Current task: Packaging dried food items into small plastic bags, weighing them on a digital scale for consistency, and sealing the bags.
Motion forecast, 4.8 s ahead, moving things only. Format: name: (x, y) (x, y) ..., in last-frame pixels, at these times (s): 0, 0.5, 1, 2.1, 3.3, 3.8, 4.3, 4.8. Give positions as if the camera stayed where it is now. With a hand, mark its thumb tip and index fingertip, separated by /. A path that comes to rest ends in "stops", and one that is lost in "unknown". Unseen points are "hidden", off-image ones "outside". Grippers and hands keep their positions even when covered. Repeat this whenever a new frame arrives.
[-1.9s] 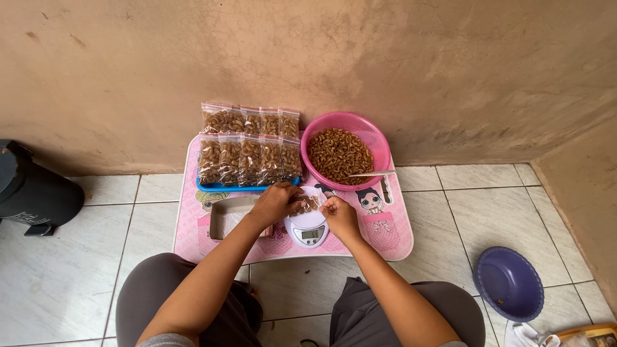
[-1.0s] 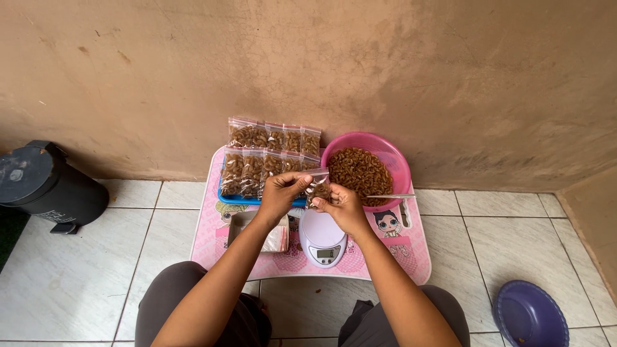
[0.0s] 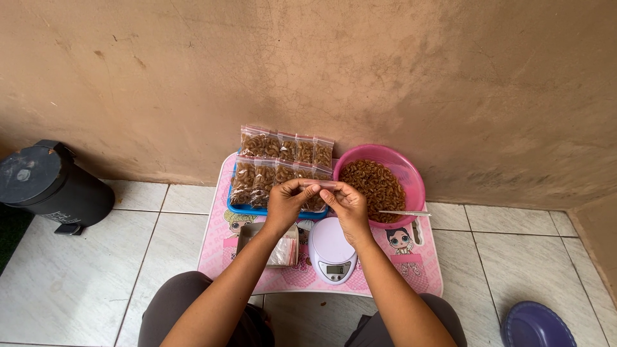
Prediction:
filled zip bag of dried snacks: (315, 197) (315, 197) (313, 193) (307, 186) (273, 143) stops
left hand: (319, 185)/(319, 181) (320, 184)/(320, 182) (315, 180)/(319, 182) (304, 167)/(306, 169) (210, 142)/(215, 138) (212, 149)/(217, 143) (215, 160)/(218, 152) (303, 210)/(296, 203)
right hand: (320, 188)/(319, 183) (322, 186)/(320, 183) (319, 182)/(318, 179) (319, 176)/(315, 171) (275, 140)/(277, 127) (271, 201)/(266, 196) (281, 254)/(283, 253) (317, 197)/(315, 197)

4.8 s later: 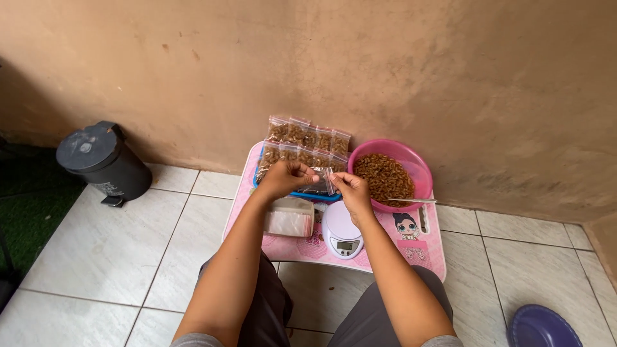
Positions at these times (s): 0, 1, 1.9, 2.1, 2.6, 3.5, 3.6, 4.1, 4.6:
small clear zip bag: (322, 182) (381, 160) (397, 170) (410, 168) (431, 175) (419, 169) (416, 170) (403, 178) (396, 169)
left hand: (319, 181)/(312, 177) (393, 177)/(388, 172) (397, 185)/(397, 183) (402, 182)/(401, 179) (407, 183)/(407, 183) (400, 189)/(412, 178) (401, 195)/(415, 171) (404, 190)/(411, 168) (395, 177)/(396, 164)
right hand: (331, 174)/(329, 175) (392, 172)/(388, 168) (402, 182)/(398, 181) (406, 182)/(403, 180) (423, 188)/(419, 185) (419, 185)/(415, 176) (416, 186)/(413, 179) (412, 185)/(406, 185) (399, 170)/(400, 166)

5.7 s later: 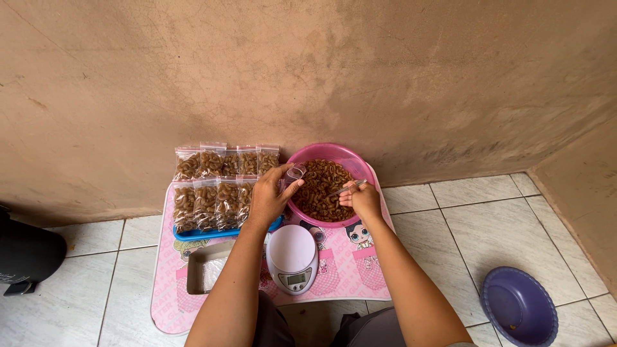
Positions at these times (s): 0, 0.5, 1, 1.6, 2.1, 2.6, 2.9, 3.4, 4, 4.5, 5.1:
small clear zip bag: (293, 177) (296, 178) (314, 186) (322, 187) (317, 186) (308, 180) (303, 177) (304, 179) (316, 189) stops
long metal spoon: (345, 189) (344, 186) (367, 175) (367, 175) (361, 171) (346, 191) (341, 193) (362, 180) (364, 177) (365, 176) (368, 172)
left hand: (303, 181)/(293, 166) (304, 185)/(294, 167) (321, 194)/(314, 176) (327, 196)/(320, 178) (325, 193)/(318, 177) (318, 187)/(309, 170) (312, 184)/(302, 168) (313, 187)/(304, 170) (323, 199)/(317, 180) stops
right hand: (351, 184)/(342, 185) (359, 177)/(349, 180) (387, 167)/(375, 171) (385, 165)/(373, 170) (380, 162)/(369, 169) (352, 184)/(343, 188) (351, 182)/(345, 187) (380, 170)/(369, 174) (383, 167)/(372, 171) stops

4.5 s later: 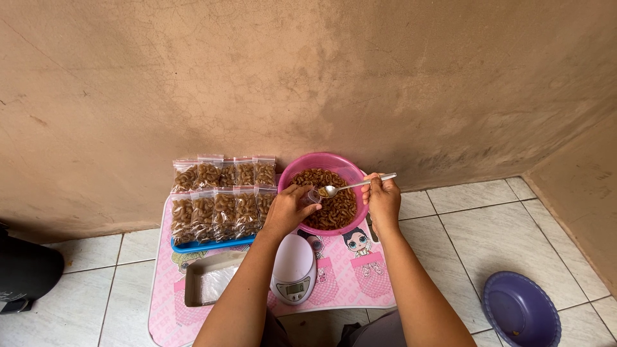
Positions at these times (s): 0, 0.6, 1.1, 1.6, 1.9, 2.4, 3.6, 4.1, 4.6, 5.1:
small clear zip bag: (311, 198) (310, 197) (304, 193) (303, 193) (306, 196) (312, 197) (297, 185) (297, 187) (304, 193) (307, 194)
long metal spoon: (359, 184) (362, 180) (344, 202) (349, 194) (359, 185) (356, 182) (340, 202) (342, 201) (357, 184) (353, 181)
left hand: (318, 208)/(311, 189) (316, 206)/(310, 188) (311, 202)/(305, 183) (309, 201)/(303, 184) (313, 204)/(306, 186) (317, 208)/(312, 190) (303, 188)/(297, 178) (305, 191)/(297, 180) (312, 200)/(306, 185) (314, 204)/(307, 187)
right hand: (375, 174)/(364, 179) (374, 173)/(367, 176) (351, 191)/(344, 196) (363, 181)/(354, 187) (378, 174)/(367, 179) (372, 172)/(362, 177) (347, 193)/(339, 198) (352, 189)/(346, 194) (377, 173)/(366, 177) (370, 170)/(359, 175)

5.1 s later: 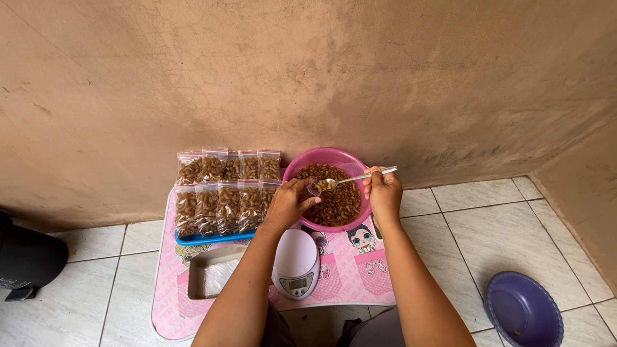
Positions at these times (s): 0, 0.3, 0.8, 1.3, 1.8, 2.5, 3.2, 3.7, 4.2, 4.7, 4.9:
long metal spoon: (359, 177) (358, 177) (360, 173) (342, 199) (342, 197) (360, 179) (355, 174) (356, 169) (346, 198) (346, 193) (352, 187)
left hand: (318, 200)/(311, 182) (319, 199)/(312, 182) (318, 199)/(311, 183) (314, 193)/(308, 178) (311, 190)/(304, 176) (315, 195)/(309, 178) (317, 196)/(310, 178) (316, 196)/(310, 177) (313, 192)/(307, 176) stops
right hand: (376, 167)/(365, 172) (375, 167)/(364, 172) (378, 165)/(368, 168) (346, 190)/(339, 195) (352, 185)/(345, 190) (381, 168)/(370, 171) (375, 165)/(363, 170) (374, 162)/(363, 165) (353, 188)/(345, 192) (358, 183)/(350, 187) (367, 176)/(358, 179)

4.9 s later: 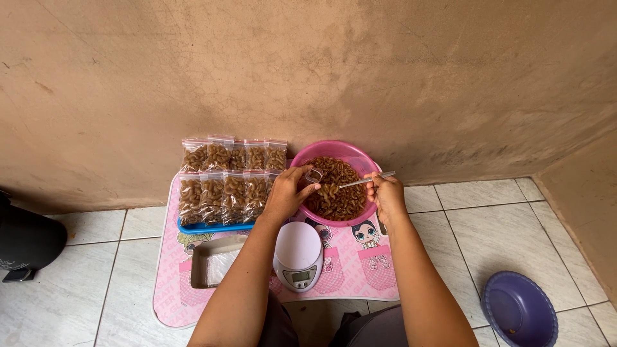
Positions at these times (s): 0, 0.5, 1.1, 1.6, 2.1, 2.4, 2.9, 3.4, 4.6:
long metal spoon: (359, 182) (365, 173) (363, 171) (361, 168) (347, 192) (346, 193) (363, 182) (363, 171) (359, 165)
right hand: (374, 172)/(365, 175) (385, 165)/(374, 167) (381, 163)/(371, 166) (381, 160)/(369, 165) (352, 182)/(346, 186) (356, 181)/(349, 186) (380, 169)/(370, 173) (382, 161)/(370, 165) (376, 157)/(365, 163)

